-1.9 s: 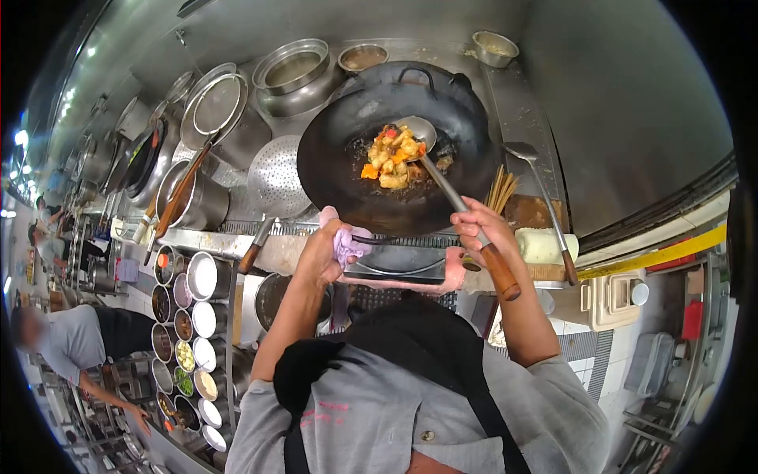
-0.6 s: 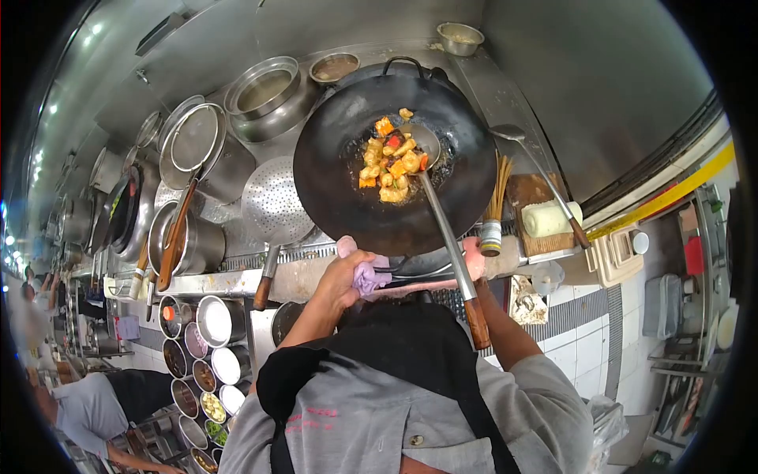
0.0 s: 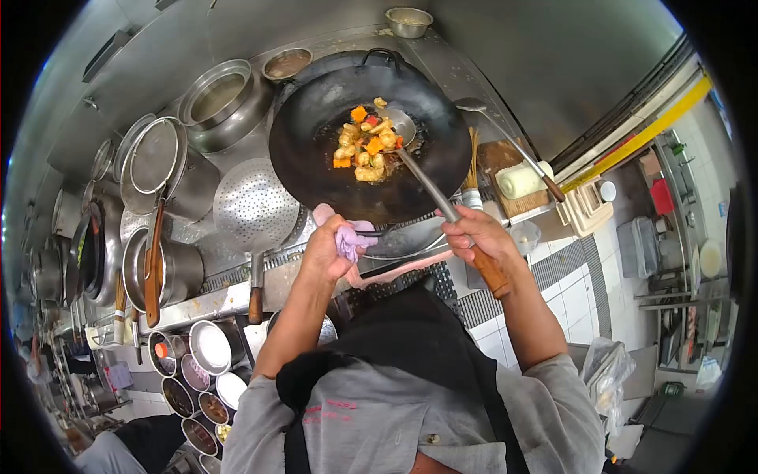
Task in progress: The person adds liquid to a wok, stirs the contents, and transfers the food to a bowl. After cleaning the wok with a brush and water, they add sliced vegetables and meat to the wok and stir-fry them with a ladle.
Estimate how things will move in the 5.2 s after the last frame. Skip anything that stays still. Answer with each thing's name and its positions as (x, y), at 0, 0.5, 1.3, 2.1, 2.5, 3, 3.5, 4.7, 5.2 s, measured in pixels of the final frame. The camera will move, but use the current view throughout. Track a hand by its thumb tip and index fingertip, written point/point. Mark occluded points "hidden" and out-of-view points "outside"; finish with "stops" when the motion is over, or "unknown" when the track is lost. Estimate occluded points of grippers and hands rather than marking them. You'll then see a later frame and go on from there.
black wok: (370, 145) (441, 211) (597, 383) (582, 407) (577, 394) (578, 401) (590, 395) (580, 381) (574, 387)
steel ladle with wooden handle: (441, 199) (526, 268) (573, 445) outside outside outside outside (535, 411) (542, 412)
purple cloth: (349, 238) (374, 325) (545, 388) (561, 375) (555, 367) (555, 378) (557, 385) (542, 389) (540, 381)
stir-fried food pieces: (366, 145) (420, 188) (583, 362) (567, 389) (566, 381) (565, 385) (573, 381) (554, 351) (559, 347)
left hand: (346, 222)/(356, 224) (377, 307)/(386, 310) (555, 381)/(553, 386) (571, 374)/(568, 376) (564, 366)/(563, 366) (565, 377)/(561, 381) (567, 380)/(565, 383) (554, 383)/(555, 381) (552, 374)/(549, 377)
right hand: (448, 227)/(439, 215) (540, 324)/(530, 301) (559, 468)/(563, 459) outside outside outside outside (523, 435)/(528, 423) (534, 440)/(537, 424)

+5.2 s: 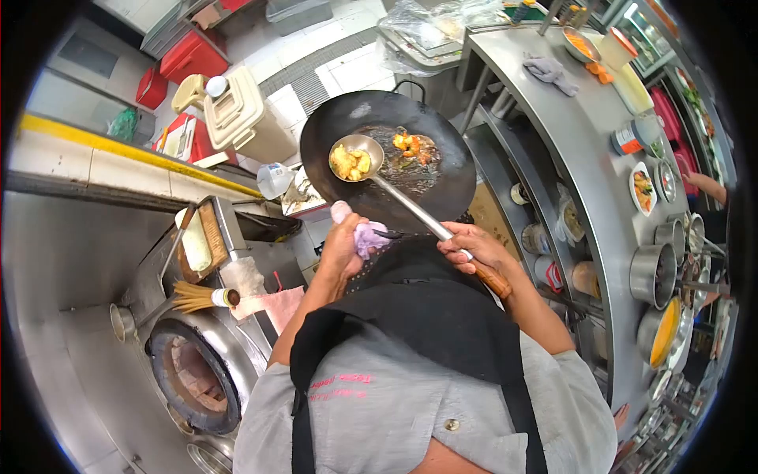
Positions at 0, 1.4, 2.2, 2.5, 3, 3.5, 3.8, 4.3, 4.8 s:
black wok: (387, 161) (407, 164) (406, 156) (397, 147) (402, 155) (401, 162) (395, 152) (399, 157) (391, 160)
steel ladle with wooden handle: (418, 213) (655, 242) (655, 235) (537, 188) (423, 191) (435, 211) (487, 202) (423, 199) (456, 200)
purple cloth: (367, 236) (354, 234) (364, 228) (370, 228) (393, 223) (377, 227) (378, 227) (386, 221) (369, 229)
stir-fried food pieces: (351, 162) (643, 188) stops
left hand: (360, 217)/(365, 219) (348, 210)/(353, 216) (360, 208)/(359, 213) (362, 206)/(366, 206) (387, 204)/(385, 203) (372, 204)/(376, 208) (375, 206)/(368, 202) (381, 203)/(376, 200) (362, 207)/(365, 209)
right hand: (447, 245)/(431, 229) (643, 263)/(648, 256) (636, 260)/(645, 246) (542, 245)/(544, 213) (439, 232)/(429, 209) (469, 247)/(453, 230) (496, 233)/(496, 203) (451, 240)/(438, 216) (475, 235)/(466, 215)

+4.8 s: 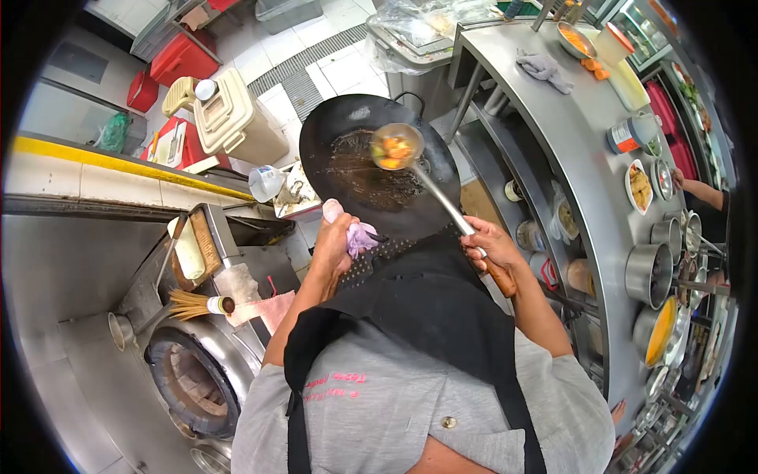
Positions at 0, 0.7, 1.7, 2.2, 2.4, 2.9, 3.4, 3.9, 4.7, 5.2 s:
black wok: (379, 166) (391, 175) (361, 184) (363, 193) (362, 193) (357, 193) (349, 195) (321, 176) (213, 365) (219, 404)
steel ladle with wooden handle: (447, 205) (411, 212) (658, 255) (658, 245) (656, 240) (658, 248) (648, 238) (559, 181) (334, 178) (233, 255)
purple cloth: (358, 237) (367, 226) (336, 233) (340, 241) (340, 241) (335, 242) (323, 241) (294, 256) (289, 436) (272, 442)
left hand: (350, 215)/(353, 216) (367, 202)/(361, 209) (336, 210)/(344, 215) (335, 221)/(341, 224) (338, 222)/(342, 225) (333, 219)/(340, 224) (314, 222)/(325, 228) (282, 238)/(291, 238) (273, 441)/(274, 441) (259, 447)/(263, 450)
right hand: (466, 241)/(456, 219) (439, 254)/(429, 240) (646, 281)/(652, 267) (646, 268)/(650, 258) (644, 260)/(654, 251) (640, 268)/(651, 261) (629, 253)/(636, 245) (534, 235)/(538, 219) (374, 210)/(368, 199) (281, 271)/(273, 259)

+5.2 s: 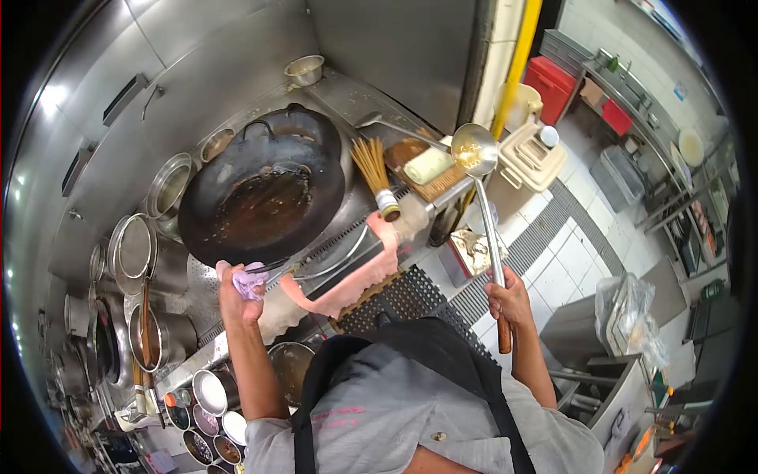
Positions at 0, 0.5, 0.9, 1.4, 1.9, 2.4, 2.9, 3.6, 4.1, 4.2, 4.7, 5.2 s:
black wok: (262, 199) (268, 177) (275, 168) stops
steel ladle with wooden handle: (490, 235) (457, 203) (433, 184) (339, 135) (246, 122) (220, 141) (194, 135) (171, 184) (228, 146) (247, 150) (279, 206) (257, 191)
purple cloth: (248, 281) (268, 254) (296, 231) (299, 224) (280, 307) (284, 309) (294, 308) (283, 305) stops
left hand: (237, 264)/(232, 267) (250, 234)/(253, 236) (275, 211)/(277, 214) (279, 201)/(286, 205) (254, 289)/(247, 294) (253, 295)/(247, 300) (259, 294)/(248, 296) (244, 297)/(230, 298) (216, 193)/(221, 188) (225, 181)/(226, 177) (268, 174)/(268, 180) (242, 166)/(243, 170)
right hand: (487, 287)/(490, 275) (458, 252)/(460, 239) (443, 236)/(444, 225) (376, 168)/(365, 155) (272, 138)/(265, 128) (229, 149)/(229, 148) (209, 139)/(209, 134) (179, 175)/(182, 179) (253, 139)/(249, 141) (276, 149)/(270, 147) (296, 166)/(292, 167) (272, 161)/(275, 168)

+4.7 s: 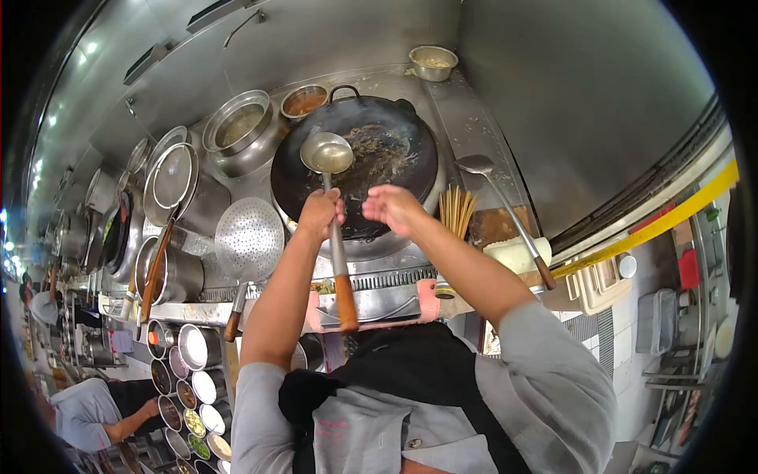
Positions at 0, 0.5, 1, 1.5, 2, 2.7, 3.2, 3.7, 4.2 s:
steel ladle with wooden handle: (335, 231) (318, 203) (313, 144) (241, 121) (245, 126) (490, 100) (479, 52) (283, 105) (241, 131)
left hand: (338, 189)/(336, 195) (312, 166)/(312, 170) (305, 156)/(301, 146) (249, 283)/(245, 267) (278, 301)/(267, 289) stops
right hand: (375, 194)/(369, 191) (350, 177)/(350, 183) (354, 192)/(353, 186) (255, 138)/(259, 138) (263, 126)/(269, 125) (517, 135)/(519, 127) (492, 109)/(495, 94) (308, 128)/(310, 127) (249, 142)/(251, 143)

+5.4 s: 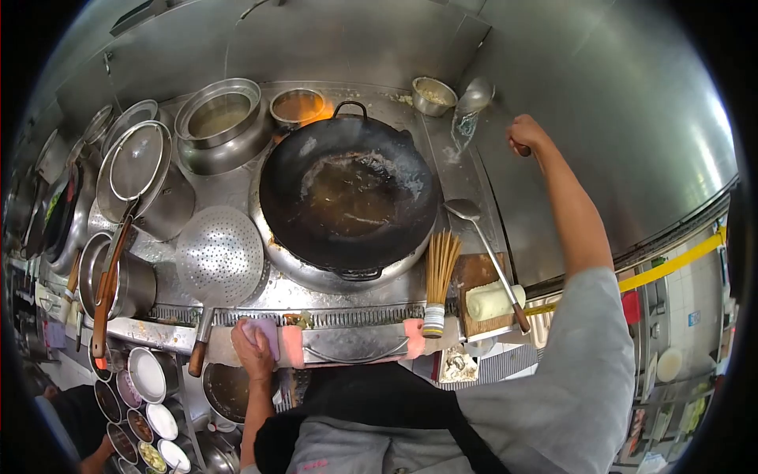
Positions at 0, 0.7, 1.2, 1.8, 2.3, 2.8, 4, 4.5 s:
steel ladle with wooden handle: (497, 121) (381, 83) (237, 114) (239, 90) (253, 85) (227, 121) (451, 220) (456, 229)
bamboo wok brush: (439, 282) (439, 282) (439, 282) (439, 282) hidden hidden (440, 270) (379, 240)
left hand: (258, 330)/(244, 320) (258, 331)/(244, 321) (256, 332)/(244, 321) (257, 332)/(244, 321) (258, 332)/(246, 322) (262, 337)/(240, 320) (444, 316)/(427, 281) (373, 299)/(356, 246)
right hand: (510, 130)/(511, 133) (399, 112)/(396, 99) (250, 139)/(254, 136) (246, 91)/(247, 95) (261, 104)/(262, 106) (235, 125)/(239, 126) (483, 246)/(470, 241) (486, 266)/(473, 251)

